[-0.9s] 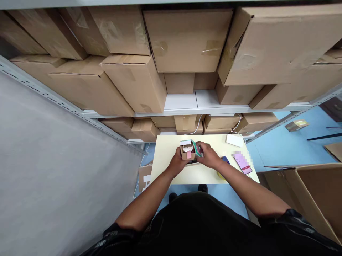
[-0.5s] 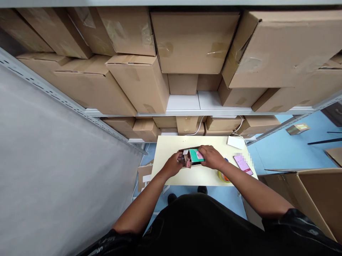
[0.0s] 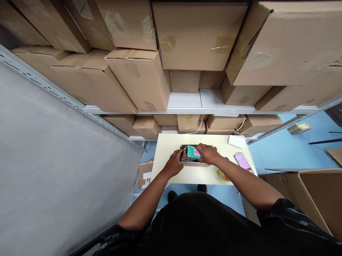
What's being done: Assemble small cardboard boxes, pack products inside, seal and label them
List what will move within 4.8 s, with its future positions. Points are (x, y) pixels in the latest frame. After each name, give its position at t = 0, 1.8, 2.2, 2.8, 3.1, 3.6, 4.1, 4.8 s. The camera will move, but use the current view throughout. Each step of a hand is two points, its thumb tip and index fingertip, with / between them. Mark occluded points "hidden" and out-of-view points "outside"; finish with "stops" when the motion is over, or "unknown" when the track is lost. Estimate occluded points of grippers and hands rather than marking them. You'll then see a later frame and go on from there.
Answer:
green and pink product box: (193, 153) (197, 157) (199, 159) (179, 210) outside outside outside outside
small open brown cardboard box: (194, 160) (197, 157) (200, 159) (180, 211) outside outside outside outside
left hand: (181, 165)/(184, 150) (183, 159)/(183, 157) (183, 165)/(184, 164) (166, 250)/(167, 239) outside outside unknown

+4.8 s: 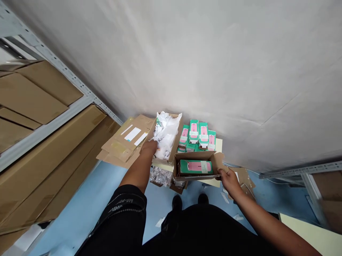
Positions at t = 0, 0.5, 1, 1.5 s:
crumpled white packing paper: hidden (159, 138) (153, 140) (183, 165)
left hand: (159, 149)/(158, 145) (151, 143)/(152, 141) (150, 140)/(155, 137) (177, 170)/(184, 160)
right hand: (218, 168)/(216, 171) (211, 171)/(210, 174) (210, 174)/(209, 177) unknown

